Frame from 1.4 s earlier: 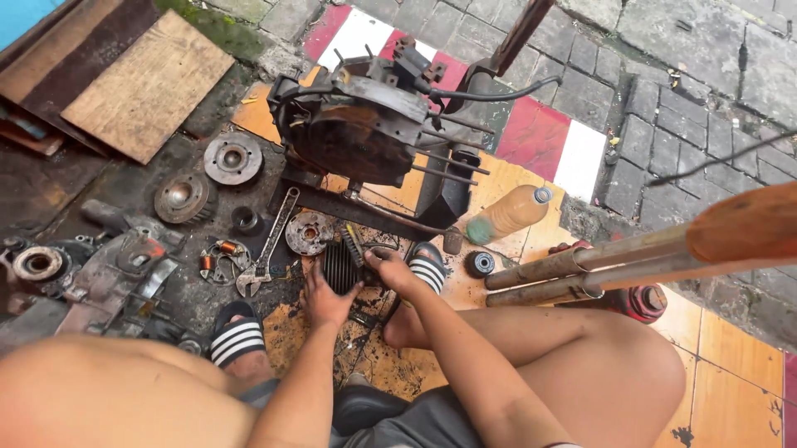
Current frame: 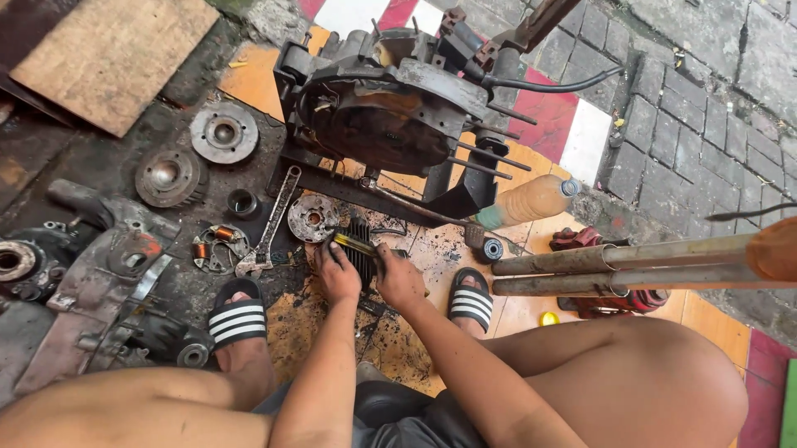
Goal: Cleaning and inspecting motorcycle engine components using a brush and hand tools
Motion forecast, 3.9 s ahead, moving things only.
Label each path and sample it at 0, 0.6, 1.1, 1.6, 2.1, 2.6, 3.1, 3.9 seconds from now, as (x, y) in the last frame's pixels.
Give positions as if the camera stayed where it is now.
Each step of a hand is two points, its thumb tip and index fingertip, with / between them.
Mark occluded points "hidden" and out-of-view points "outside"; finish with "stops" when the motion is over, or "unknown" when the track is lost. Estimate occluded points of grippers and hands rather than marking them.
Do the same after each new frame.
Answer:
yellow-handled wire brush: (356, 245) (358, 232) (358, 230) (366, 227) (362, 209) (352, 209) (354, 229) (378, 224)
right hand: (375, 263)/(376, 260) (374, 246)/(373, 236) (373, 238)/(373, 234) (383, 232)/(384, 230) (375, 211)/(381, 213) (364, 215)/(370, 217) (364, 237)/(368, 237) (387, 229)/(386, 235)

